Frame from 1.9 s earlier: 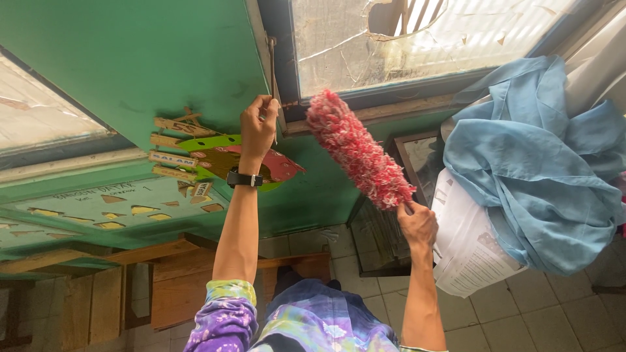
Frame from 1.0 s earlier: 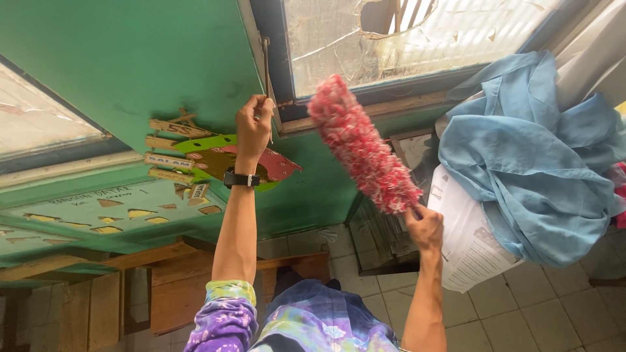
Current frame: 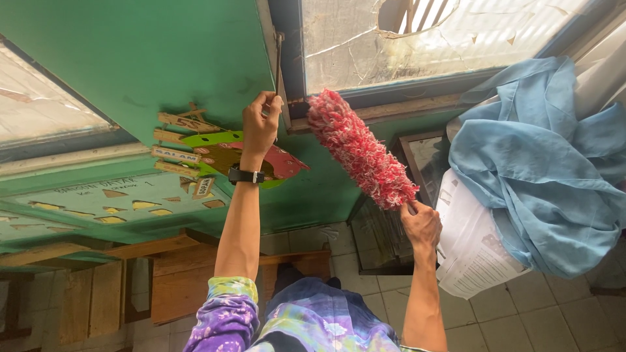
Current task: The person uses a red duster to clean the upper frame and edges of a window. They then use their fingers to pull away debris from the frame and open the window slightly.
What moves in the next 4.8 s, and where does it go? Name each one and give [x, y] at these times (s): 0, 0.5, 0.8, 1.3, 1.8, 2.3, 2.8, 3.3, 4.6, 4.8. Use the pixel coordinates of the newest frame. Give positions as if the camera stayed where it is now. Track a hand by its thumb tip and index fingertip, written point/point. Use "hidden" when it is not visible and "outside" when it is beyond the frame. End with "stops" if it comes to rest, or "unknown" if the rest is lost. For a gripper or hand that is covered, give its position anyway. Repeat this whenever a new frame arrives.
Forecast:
red fluffy duster: [363, 152] [381, 151] [415, 152] [434, 164] [419, 153] [433, 157] [404, 153] [439, 147] [448, 149] [437, 148]
left hand: [276, 96]/[282, 104] [276, 96]/[282, 103] [274, 97]/[280, 106] [278, 96]/[281, 95] [288, 104]/[283, 90] [329, 123]/[330, 123] [342, 132]/[342, 131] [332, 133]/[334, 133] [351, 160]/[354, 159] [348, 163]/[351, 161]
right hand: [402, 204]/[403, 203] [415, 206]/[418, 206] [434, 213]/[438, 216] [435, 232]/[436, 238] [421, 222]/[423, 229] [429, 230]/[433, 238] [418, 221]/[420, 225] [436, 216]/[435, 224] [449, 220]/[450, 227] [444, 220]/[445, 227]

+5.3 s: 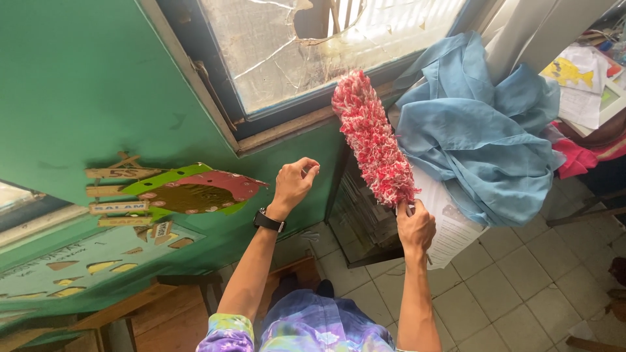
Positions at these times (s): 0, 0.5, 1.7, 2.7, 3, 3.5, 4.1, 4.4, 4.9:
red fluffy duster: [373, 141] [355, 155] [344, 151] [398, 137] [393, 135] [394, 133] [399, 131] [397, 132] [394, 131]
left hand: [317, 168]/[319, 168] [316, 168]/[320, 166] [307, 167]/[310, 164] [327, 142]/[330, 140] [339, 120]/[339, 120] [341, 101]/[339, 103] stops
right hand: [402, 204]/[404, 211] [389, 217]/[385, 223] [381, 206]/[378, 225] [407, 205]/[401, 224] [402, 203]/[395, 220] [403, 198]/[397, 215] stops

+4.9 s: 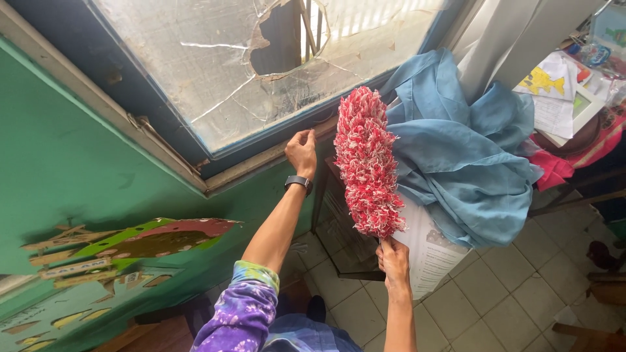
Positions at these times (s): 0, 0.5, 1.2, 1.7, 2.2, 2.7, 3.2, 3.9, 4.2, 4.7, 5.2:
red fluffy duster: [368, 163] [371, 164] [372, 168] [370, 168] [373, 169] [374, 169] [372, 170] [376, 173] stops
left hand: [312, 132]/[312, 131] [301, 56]/[299, 60] [283, 58]/[290, 67] [287, 59]/[291, 70] [285, 63]/[294, 73] [291, 55]/[303, 63] [303, 49]/[298, 59] [289, 64]/[298, 76] [290, 64]/[298, 78] [289, 65]/[298, 78] [293, 67]/[300, 81]
right hand: [384, 231]/[380, 252] [385, 233]/[380, 255] [384, 238]/[387, 259] [384, 237]/[386, 257] [385, 236]/[387, 257] [386, 237]/[387, 258] [384, 237]/[387, 258] [387, 242]/[389, 264] stops

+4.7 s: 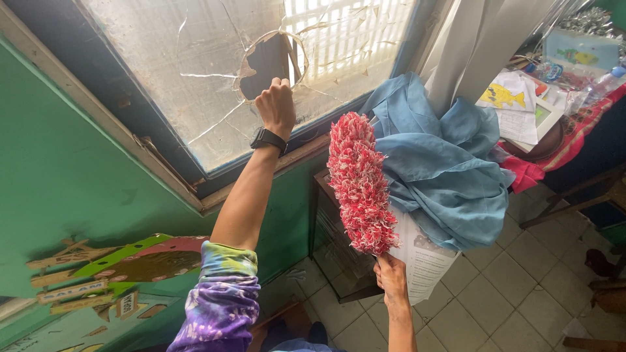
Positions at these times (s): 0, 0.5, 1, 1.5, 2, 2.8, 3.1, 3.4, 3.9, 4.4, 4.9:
red fluffy duster: [361, 185] [361, 185] [360, 185] [360, 186] [355, 186] [343, 188] [341, 186] [332, 179] [334, 168] [300, 171] [299, 175]
left hand: [275, 92]/[284, 102] [280, 93]/[286, 105] [280, 91]/[284, 102] [282, 88]/[284, 102] [298, 118]/[296, 120] [284, 131]/[281, 141] [286, 146]/[289, 148] [271, 158]/[276, 160] [235, 208]/[231, 198] [209, 187]/[206, 179] [163, 125]/[155, 111]
right hand: [376, 251]/[380, 270] [377, 249]/[379, 269] [377, 250]/[380, 270] [378, 251]/[381, 272] [374, 250]/[374, 268] [367, 252]/[371, 271] [367, 250]/[370, 268] [360, 245]/[359, 265] [359, 244]/[356, 262] [331, 240]/[329, 250] [323, 246]/[324, 256]

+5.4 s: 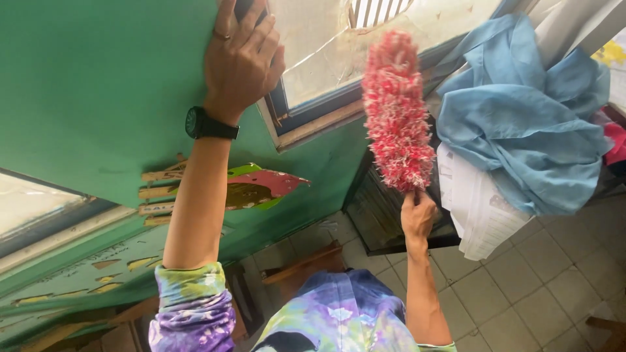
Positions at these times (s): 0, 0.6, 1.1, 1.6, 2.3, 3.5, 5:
red fluffy duster: [397, 115] [390, 126] [378, 134] [368, 135] [325, 135] [374, 141] [344, 162]
left hand: [286, 42]/[279, 29] [281, 42]/[268, 55] [274, 42]/[268, 54] [280, 44]/[274, 43] stops
right hand: [411, 188]/[407, 194] [399, 199]/[397, 203] [386, 205]/[385, 209] [379, 206]/[379, 216] [356, 210]/[357, 217] [390, 209]/[391, 216] [375, 229]/[383, 249]

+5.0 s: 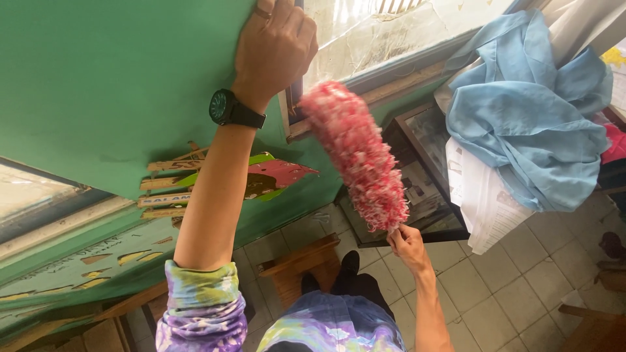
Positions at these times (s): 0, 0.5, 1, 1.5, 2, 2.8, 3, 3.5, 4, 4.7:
red fluffy duster: [358, 154] [352, 150] [371, 141] [406, 125] [451, 111] [486, 110] [511, 109] [530, 103] [499, 109] [508, 104]
left hand: [312, 22]/[302, 26] [315, 21]/[305, 24] [313, 22]/[301, 27] [315, 21]/[300, 21] [313, 24]/[304, 34] [327, 31]/[321, 10] [330, 42]/[329, 2] [358, 54]/[365, 41] [363, 100]/[368, 83] [329, 119]/[330, 108]
right hand: [390, 224]/[397, 244] [392, 216]/[394, 232] [407, 205]/[407, 217] [432, 191]/[431, 200] [476, 170]/[477, 186] [499, 180]/[497, 198] [511, 180]/[506, 195] [515, 175]/[508, 184] [492, 175]/[495, 183] [458, 139]/[460, 131]

